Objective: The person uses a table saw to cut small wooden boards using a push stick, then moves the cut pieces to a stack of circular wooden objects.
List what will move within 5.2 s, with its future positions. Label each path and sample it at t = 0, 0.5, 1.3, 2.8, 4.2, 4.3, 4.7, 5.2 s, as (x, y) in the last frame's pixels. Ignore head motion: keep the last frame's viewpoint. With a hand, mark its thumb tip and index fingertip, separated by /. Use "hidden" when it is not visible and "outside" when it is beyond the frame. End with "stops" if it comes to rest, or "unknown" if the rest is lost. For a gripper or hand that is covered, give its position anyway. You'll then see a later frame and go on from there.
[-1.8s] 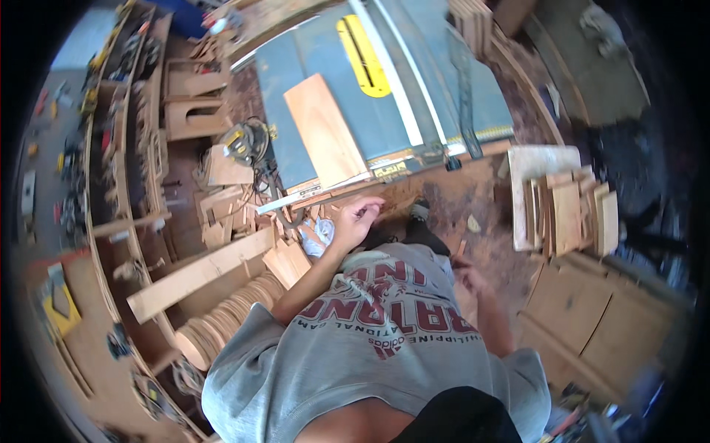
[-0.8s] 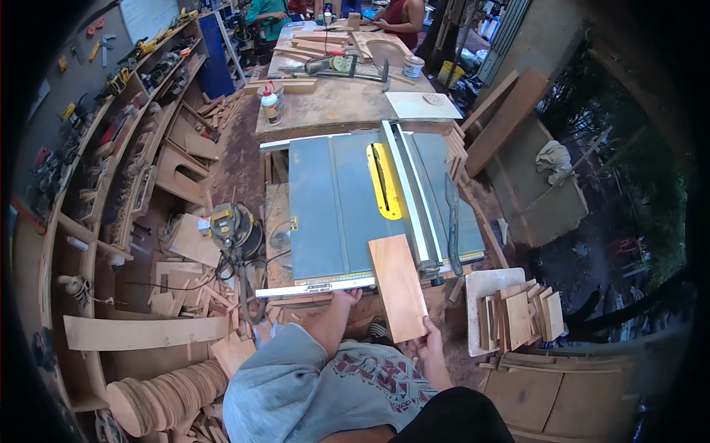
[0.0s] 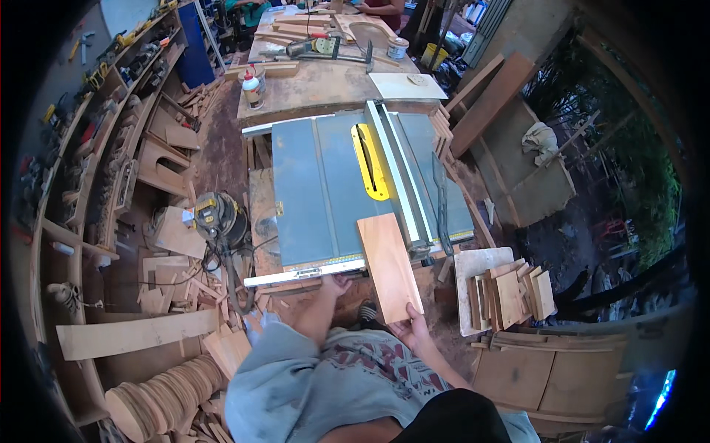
reddish wooden board: (389, 268) (390, 252) (385, 225) (375, 187) (365, 155) (364, 153) (362, 143) (357, 135)
black push stick: (442, 203) (442, 203) (442, 203) (431, 231) (401, 208) (401, 206) (399, 195) (394, 167)
left hand: (329, 266)/(339, 266) (374, 275)/(365, 247) (374, 250)/(364, 220) (373, 234)/(358, 196) (366, 196)/(354, 166) (366, 194)/(354, 165) (363, 182)/(355, 155) (358, 166)/(352, 140)
right hand: (409, 304)/(402, 305) (406, 288)/(398, 290) (404, 274)/(393, 271) (454, 290)/(458, 273) (426, 276)/(423, 242) (425, 272)/(422, 238) (418, 256)/(418, 224) (411, 219)/(408, 189)

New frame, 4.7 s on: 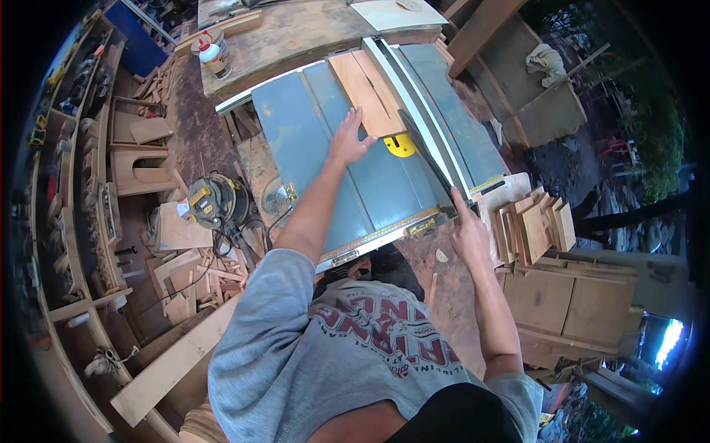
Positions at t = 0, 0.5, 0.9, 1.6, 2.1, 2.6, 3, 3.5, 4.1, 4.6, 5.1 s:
reddish wooden board: (366, 95) (353, 83) (356, 138) (400, 206) (424, 196) (416, 174) (412, 161) (404, 152) (398, 137) (391, 122) (379, 109)
black push stick: (430, 157) (416, 121) (389, 54) (472, 224) (481, 239) (471, 224) (469, 216) (460, 232) (452, 220) (442, 195) (432, 173)
narrow wooden strip: hidden (365, 64) (341, 27) (331, 24) stops
left hand: (375, 138)/(357, 107) (364, 120)/(350, 90) (371, 193)/(358, 160) (377, 186)/(353, 160) (427, 225)/(406, 191) (418, 200)/(396, 169) (423, 217)/(408, 191) (417, 202)/(403, 175) (412, 188)/(396, 164) (404, 188)/(396, 167) (400, 187)/(400, 170)
right hand: (460, 224)/(456, 189) (447, 182)/(437, 147) (416, 90)/(411, 65) (433, 260)/(441, 259) (448, 252)/(455, 251) (449, 231)/(451, 230) (444, 215)/(447, 215) (479, 283)/(488, 261) (472, 282)/(471, 252) (471, 262)/(466, 229) (466, 245)/(457, 210)

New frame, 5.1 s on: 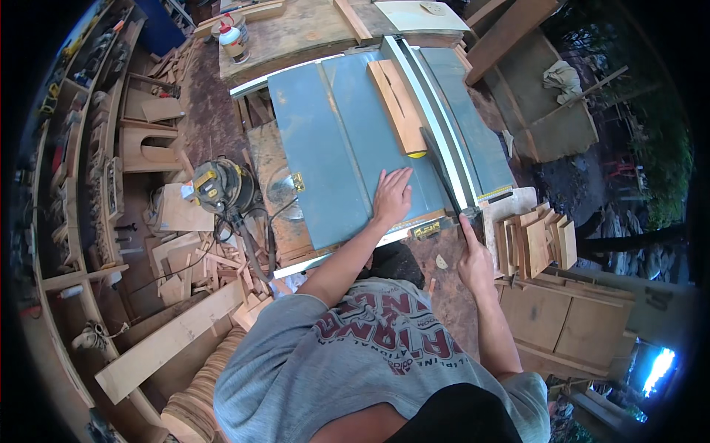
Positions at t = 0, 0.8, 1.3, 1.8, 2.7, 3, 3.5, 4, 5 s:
reddish wooden board: (395, 106) (383, 84) (385, 87) (385, 87) (385, 87) (385, 87) (389, 120) (353, 169) (323, 166)
black push stick: (443, 175) (433, 145) (418, 95) (412, 69) (435, 60) (405, 48) (411, 52) (390, 102) (471, 138)
narrow wooden strip: (353, 19) (353, 19) (346, 4) stops
narrow wooden strip: hidden (396, 81) (378, 45) (376, 45) (381, 44) (381, 44) (381, 44) (381, 44) (374, 41)
left hand: (408, 188)/(410, 171) (405, 186)/(407, 182) (342, 164)/(338, 157) (324, 156)/(320, 150) (351, 235)/(364, 230) (349, 254)/(360, 253) (361, 273)/(364, 277) (340, 170)/(309, 161) (288, 123)/(272, 115)
right hand: (470, 251)/(464, 215) (456, 219)/(452, 180) (445, 145)/(435, 111) (443, 110)/(427, 82) (458, 102)/(454, 83) (435, 82)/(424, 63) (438, 82)/(420, 63) (434, 138)/(416, 116) (377, 47)/(384, 32)

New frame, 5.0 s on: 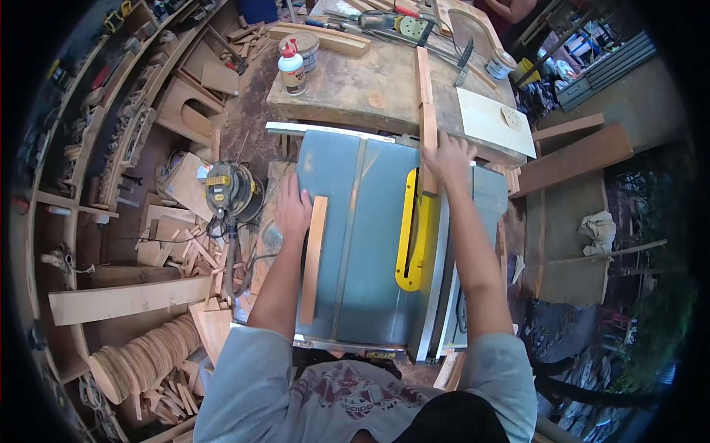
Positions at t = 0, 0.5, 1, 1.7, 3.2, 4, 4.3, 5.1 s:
reddish wooden board: (314, 259) (314, 259) (314, 259) (314, 259) (314, 259) (264, 372) (294, 436) hidden
narrow wooden strip: (424, 75) (424, 75) (424, 75) (406, 84) (507, 298) (497, 274) stops
narrow wooden strip: (428, 148) (428, 146) (435, 135) (420, 75) (523, 313) (503, 296) (502, 300) (509, 302)
left hand: (304, 191)/(293, 174) (304, 193)/(293, 174) (303, 195)/(293, 176) (302, 195)/(292, 176) (287, 195)/(289, 186) (267, 373)/(270, 364) (309, 441)/(301, 438) outside
right hand: (431, 150)/(447, 134) (426, 140)/(440, 127) (433, 132)/(447, 112) (403, 72)/(420, 65) (494, 337)/(520, 320) (478, 306)/(501, 293) (479, 301)/(502, 289) (481, 309)/(502, 295)

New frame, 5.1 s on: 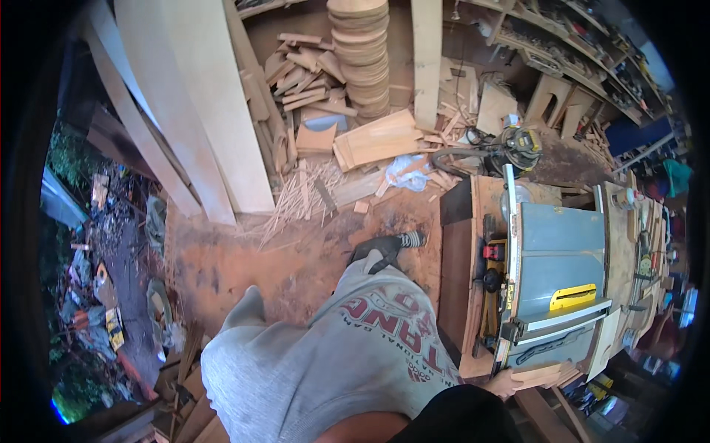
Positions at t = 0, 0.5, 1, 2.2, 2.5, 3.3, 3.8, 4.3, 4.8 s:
narrow wooden strip: (539, 373) (534, 367) (534, 365) (546, 372) (550, 299) outside outside outside hidden
narrow wooden strip: (544, 380) (537, 375) (538, 373) (550, 378) (555, 307) outside outside outside hidden
left hand: (278, 289)/(272, 284) (333, 256)/(327, 253) (343, 250)/(335, 251) (402, 215)/(402, 213) (493, 250)/(496, 245) (335, 105)/(343, 108) (352, 18)/(324, 4) (343, 15)/(320, 8) (378, 31)/(369, 21)
right hand: (513, 370)/(523, 382) (512, 364)/(524, 378) (511, 368)/(524, 379) (522, 380)/(525, 384) (515, 332)/(535, 331) (340, 19)/(354, 5) (408, 93)/(415, 89) (448, 278)/(446, 280) (432, 263)/(432, 264)

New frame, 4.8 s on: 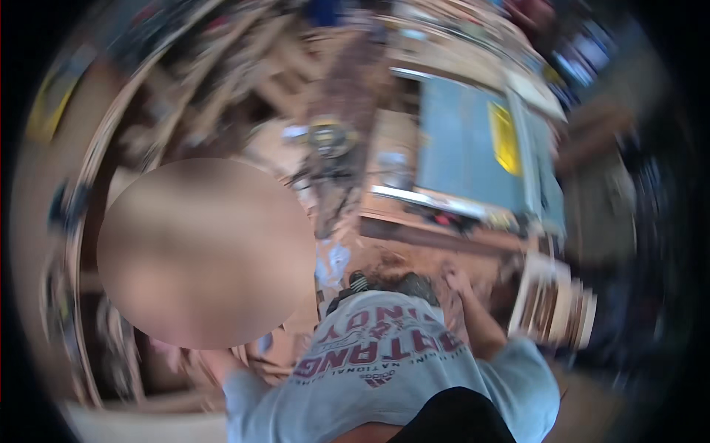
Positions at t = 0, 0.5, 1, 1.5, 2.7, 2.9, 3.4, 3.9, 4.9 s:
wide knotted wooden board: hidden (561, 312) (571, 303) (560, 315) (575, 247) (546, 204) (500, 211) (512, 186) (510, 157)
left hand: (193, 277)/(179, 281) (411, 265)/(407, 260) (417, 205)/(425, 206) (409, 197)/(411, 202) (427, 208)/(440, 211) (424, 207)/(436, 207) (444, 240)/(441, 242) (481, 228)/(480, 191) (483, 197)/(481, 164)
right hand: (443, 274)/(442, 273) (483, 305)/(480, 305) (539, 324)/(546, 326) (544, 331)/(542, 336) (548, 290)/(559, 287) (530, 259)/(543, 255) (483, 251)/(482, 250) (499, 225)/(492, 219) (543, 197)/(546, 193)

